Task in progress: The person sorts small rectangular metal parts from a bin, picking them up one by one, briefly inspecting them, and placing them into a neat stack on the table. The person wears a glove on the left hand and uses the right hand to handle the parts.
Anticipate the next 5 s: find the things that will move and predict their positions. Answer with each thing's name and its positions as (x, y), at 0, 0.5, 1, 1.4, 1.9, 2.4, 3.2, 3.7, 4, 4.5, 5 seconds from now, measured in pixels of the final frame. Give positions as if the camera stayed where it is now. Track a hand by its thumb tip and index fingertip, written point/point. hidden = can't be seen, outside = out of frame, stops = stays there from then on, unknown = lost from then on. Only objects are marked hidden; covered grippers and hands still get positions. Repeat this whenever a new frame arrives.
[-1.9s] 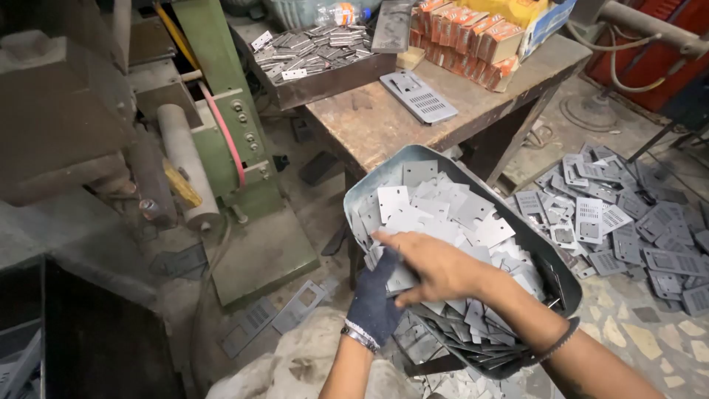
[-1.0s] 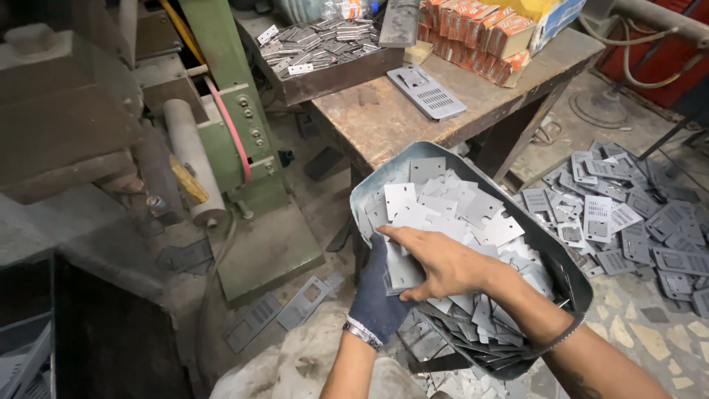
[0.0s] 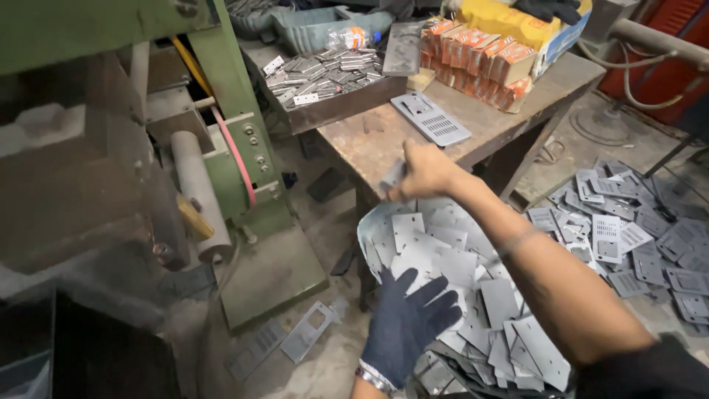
stack of small grey metal plates: (393, 177) (376, 167) (382, 170) (392, 169) stops
stack of small grey metal plates: hidden hidden hidden hidden (461, 257) (429, 298) (423, 300) (424, 302) (422, 303) (449, 302) (439, 310)
left hand: (385, 273)/(416, 270) (398, 272)/(419, 269) (400, 276)/(419, 269) (399, 273)/(422, 281) (401, 274)/(423, 280) (396, 279)/(424, 272) (393, 270)/(428, 265) (401, 273)/(428, 269) (398, 274)/(424, 270) (409, 269)/(458, 271) (419, 281)/(436, 270)
right hand: (395, 197)/(412, 160) (372, 176)/(388, 159) (368, 166)/(395, 145) (418, 244)/(426, 211) (466, 238)/(466, 236) (470, 268)/(468, 255) (504, 324)/(477, 277) (567, 339)/(552, 305) (550, 359)/(531, 298) (487, 305)/(484, 283) (522, 342)/(521, 290)

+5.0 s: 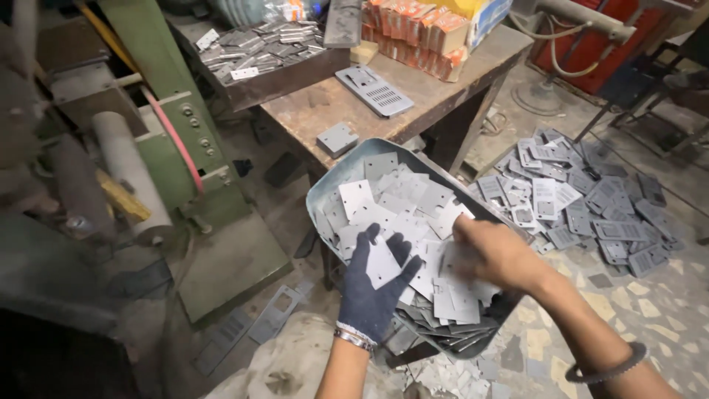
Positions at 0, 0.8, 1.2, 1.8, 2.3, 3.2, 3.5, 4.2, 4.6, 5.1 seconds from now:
stack of small grey metal plates: (381, 263) (388, 268) (391, 256) (394, 263) (388, 268) (386, 261) (391, 264) (394, 256) (388, 252) (382, 263)
left hand: (360, 237)/(378, 227) (366, 239)/(379, 224) (362, 230)/(382, 217) (357, 229)/(386, 216) (348, 227)/(392, 223) (361, 234)/(385, 227) (364, 234)/(393, 227) (355, 234)/(379, 224) (377, 237)/(386, 221) (351, 237)/(369, 224)
right hand: (457, 283)/(455, 238) (470, 294)/(468, 246) (475, 248)/(477, 242) (438, 216)/(444, 210) (395, 303)/(364, 240) (445, 288)/(454, 244) (445, 248)/(432, 237) (420, 263)/(397, 249) (429, 200)/(413, 190) (494, 270)/(482, 249)

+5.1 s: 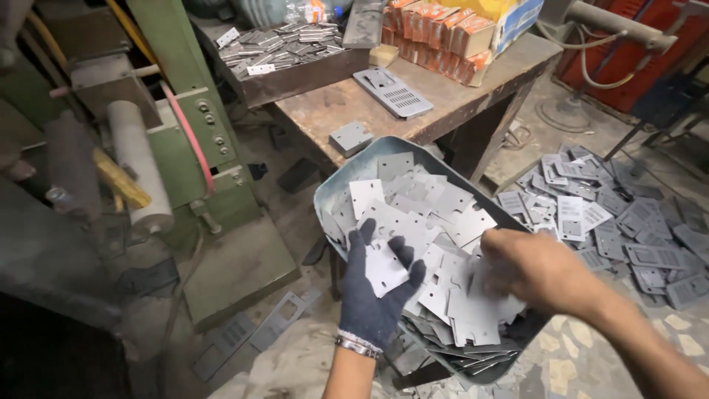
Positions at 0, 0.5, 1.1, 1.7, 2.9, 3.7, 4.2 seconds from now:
left hand: (352, 237)/(373, 225) (360, 238)/(377, 229) (373, 242)/(384, 228) (346, 242)/(368, 230) (364, 242)/(369, 226) (351, 240)/(373, 227) (343, 242)/(370, 228)
right hand: (509, 285)/(496, 260) (458, 309)/(456, 261) (434, 227)/(444, 228) (459, 261)/(468, 231) (471, 313)/(474, 273) (455, 322)/(441, 264) (465, 226)/(473, 226)

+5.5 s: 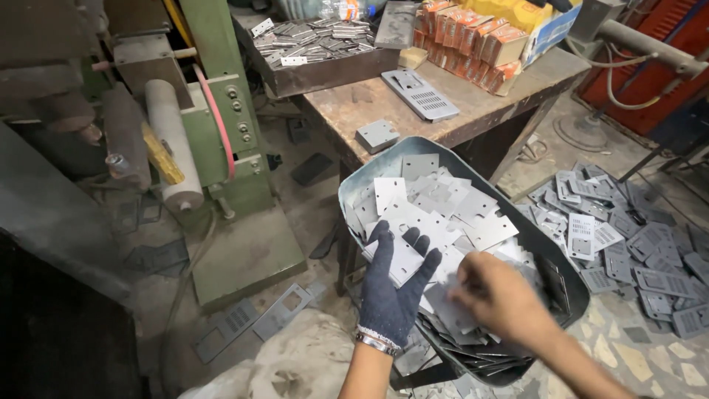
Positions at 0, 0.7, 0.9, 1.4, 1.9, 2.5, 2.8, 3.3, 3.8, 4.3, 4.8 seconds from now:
stack of small grey metal plates: (399, 258) (413, 253) (412, 255) (403, 249) (404, 251) (410, 268) (407, 263) (408, 257) (410, 266) (395, 265) (403, 264)
left hand: (383, 233)/(397, 227) (410, 252)/(400, 217) (399, 241)/(399, 214) (397, 239)/(418, 237) (397, 247)/(408, 234) (401, 240)/(418, 226) (376, 231)/(407, 215) (363, 231)/(415, 221) (378, 229)/(420, 227) (356, 241)/(382, 234) (370, 237)/(396, 229)
right hand: (450, 298)/(461, 272) (480, 310)/(458, 276) (508, 232)/(496, 222) (479, 258)/(463, 227) (485, 256)/(498, 255) (441, 226)/(447, 230) (441, 232)/(453, 229) (436, 232)/(440, 240) (417, 297)/(399, 226) (430, 249)/(453, 223) (490, 188)/(503, 175)

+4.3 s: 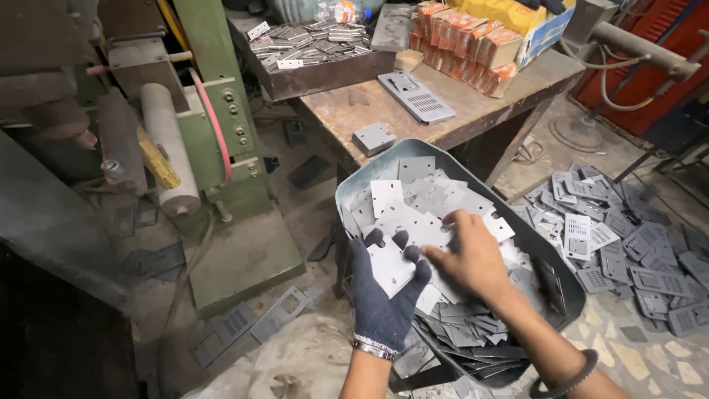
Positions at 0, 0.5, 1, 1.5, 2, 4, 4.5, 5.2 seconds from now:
stack of small grey metal plates: (391, 267) (399, 267) (403, 274) (405, 259) (404, 263) (369, 119) (380, 127) (380, 127)
left hand: (352, 244)/(378, 237) (366, 240)/(392, 231) (390, 250)/(397, 228) (372, 236)/(400, 224) (369, 234)/(407, 223) unknown
right hand: (426, 251)/(449, 225) (485, 189)/(498, 177) (443, 236)/(450, 204) (469, 224)/(457, 212) (407, 297)/(385, 218) (359, 125)/(393, 86) (452, 277)/(461, 234) (447, 296)/(454, 247)

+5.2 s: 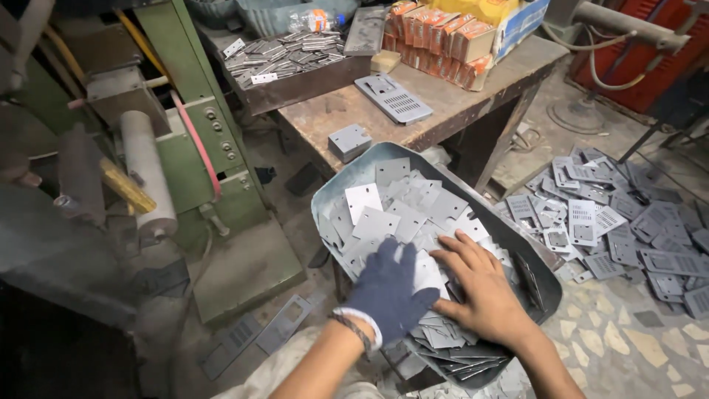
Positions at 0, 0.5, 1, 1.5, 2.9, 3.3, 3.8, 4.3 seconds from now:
bunch of small grey metal plates: hidden (440, 274) (433, 269) (430, 271) (373, 284) (330, 278) (373, 275) (378, 278)
left hand: (425, 285)/(403, 237) (409, 274)/(387, 237) (404, 261)/(400, 245) (404, 258)/(398, 231) (331, 249)/(369, 237) (294, 252)/(321, 243) (343, 243)/(372, 231) (350, 248)/(372, 235)
right hand: (429, 305)/(433, 254) (449, 281)/(461, 257) (458, 265)/(465, 257) (469, 263)/(469, 258) (397, 310)/(396, 228) (393, 285)/(403, 242) (459, 224)/(453, 226) (430, 266)/(428, 255)

